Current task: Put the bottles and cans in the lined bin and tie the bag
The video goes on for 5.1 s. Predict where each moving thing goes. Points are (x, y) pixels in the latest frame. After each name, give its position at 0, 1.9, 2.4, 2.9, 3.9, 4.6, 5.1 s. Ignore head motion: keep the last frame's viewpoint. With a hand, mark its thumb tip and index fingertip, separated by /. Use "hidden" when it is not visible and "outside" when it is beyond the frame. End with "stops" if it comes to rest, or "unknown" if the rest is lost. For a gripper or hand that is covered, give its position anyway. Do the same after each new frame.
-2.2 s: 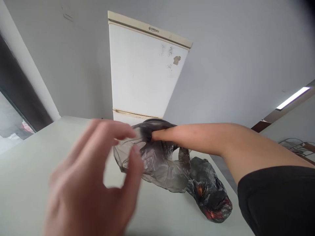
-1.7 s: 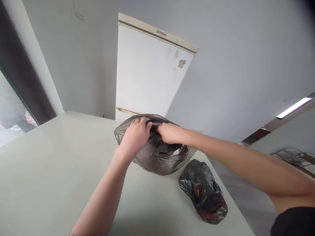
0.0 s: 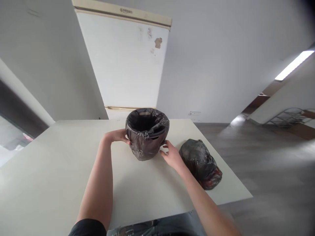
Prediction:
small brown bin: (147, 138) (147, 138) (145, 135) (146, 135) (174, 125) (191, 122) (191, 122)
black bin liner: (147, 132) (150, 130) (148, 130) (150, 129) (176, 120) (192, 118) (192, 118)
crumpled black plastic bag: (201, 164) (201, 164) (201, 164) (201, 164) (201, 164) (201, 164) (180, 161)
right hand: (161, 151)/(161, 143) (165, 147)/(165, 140) (156, 141)/(154, 133) (150, 138)/(152, 138) (175, 122)/(176, 121) (216, 136)/(220, 131) (193, 158)/(195, 156)

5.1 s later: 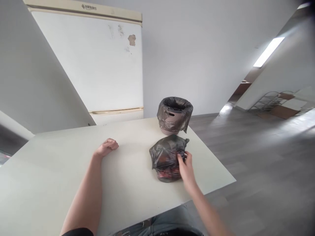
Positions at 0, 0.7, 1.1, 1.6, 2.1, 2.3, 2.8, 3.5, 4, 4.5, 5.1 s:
crumpled black plastic bag: (168, 158) (134, 147) (131, 150) (131, 146) (131, 146) (133, 145) (134, 143) (134, 144) (133, 144) (134, 144) (136, 143)
left hand: (115, 140)/(107, 146) (116, 144)/(115, 147) (110, 141)/(112, 144) (111, 141)/(111, 138) (115, 144)/(118, 141) (132, 155)/(135, 148) (116, 153)/(123, 145) (103, 149)/(103, 143) (109, 146)/(110, 143) (111, 148)/(111, 144) (116, 144)/(116, 144)
right hand: (180, 154)/(183, 151) (148, 142)/(146, 143) (147, 155)/(144, 156) (153, 143)/(153, 139) (143, 154)/(145, 153) (151, 142)/(153, 147) (157, 137)/(160, 142) (158, 136)/(161, 136) (144, 151)/(143, 154) (153, 144)/(149, 133) (149, 146)/(143, 143)

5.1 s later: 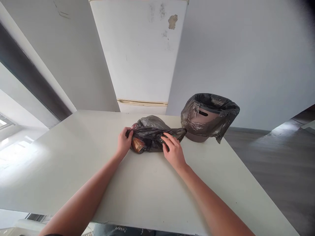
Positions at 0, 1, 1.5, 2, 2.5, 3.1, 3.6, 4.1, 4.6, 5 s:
crumpled black plastic bag: (153, 134) (151, 135) (152, 143) (150, 145) (151, 146) (149, 143) (147, 140) (149, 140) (150, 140) (155, 140)
clear bottle with teal cap: hidden hidden hidden (159, 141) (160, 135) (148, 132) (89, 122) (86, 125) stops
left hand: (133, 131)/(133, 131) (137, 142)/(138, 138) (140, 135)/(142, 127) (133, 133)/(136, 125) (133, 138)/(137, 127) (141, 139)/(140, 126) (96, 127)/(86, 125) (96, 129)/(85, 127) (95, 126)/(90, 124) (138, 136)/(141, 134)
right hand: (166, 143)/(161, 138) (154, 159)/(150, 159) (158, 174)/(145, 182) (161, 147)/(163, 139) (165, 144)/(171, 136) (165, 145)/(166, 143) (179, 144)/(183, 132) (166, 147)/(160, 145) (166, 142)/(168, 137) (173, 139)/(175, 136)

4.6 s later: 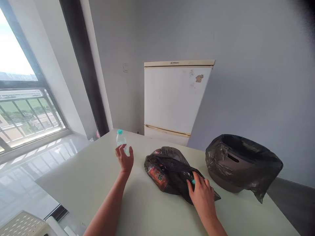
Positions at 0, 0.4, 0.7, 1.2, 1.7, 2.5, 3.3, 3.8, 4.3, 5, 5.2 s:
crumpled black plastic bag: (172, 172) (179, 174) (183, 176) (183, 184) (177, 176) (175, 180) (167, 179) (173, 189) (182, 215) (184, 234) (187, 224)
clear bottle with teal cap: hidden (194, 177) (200, 180) (185, 174) (184, 177) (145, 144) (105, 157) stops
left hand: (130, 147)/(127, 145) (162, 164)/(165, 163) (160, 163)/(161, 168) (159, 164)/(165, 159) (170, 176)/(174, 171) (132, 155)/(147, 147) (114, 166)/(104, 159) (114, 172)/(100, 165) (114, 194)/(110, 183) (164, 196)/(162, 174) (161, 194)/(165, 178)
right hand: (190, 180)/(192, 174) (199, 179)/(201, 175) (221, 183)/(217, 180) (215, 178)/(208, 176) (207, 175)/(200, 172) (191, 181)/(187, 177) (188, 191)/(180, 181) (199, 219)/(193, 200) outside/(215, 235) (172, 201)/(169, 191) (174, 199)/(172, 183)

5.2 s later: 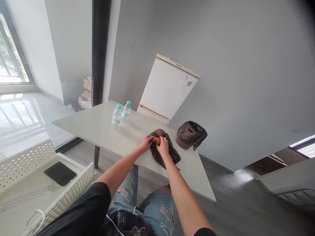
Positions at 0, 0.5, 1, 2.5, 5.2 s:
crumpled black plastic bag: (165, 149) (162, 152) (157, 151) (161, 144) (166, 150)
orange soda can: (156, 140) (156, 141) (140, 128) (139, 121) (139, 121)
left hand: (151, 143)/(154, 135) (146, 146)/(149, 142) (146, 146)/(148, 142) (145, 146)/(149, 141) (145, 151)/(150, 143)
right hand: (158, 144)/(159, 138) (158, 145)/(157, 137) (140, 129)/(142, 123) (134, 123)/(134, 125) (148, 133)/(145, 139)

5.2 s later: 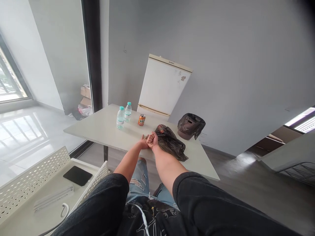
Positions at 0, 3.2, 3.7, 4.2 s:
crumpled black plastic bag: (170, 142) hidden hidden (159, 156)
orange soda can: hidden (146, 131) (136, 123) (137, 126)
right hand: (151, 130)/(150, 135) (146, 134)/(149, 126) (134, 125)/(138, 121) (176, 138)/(173, 139)

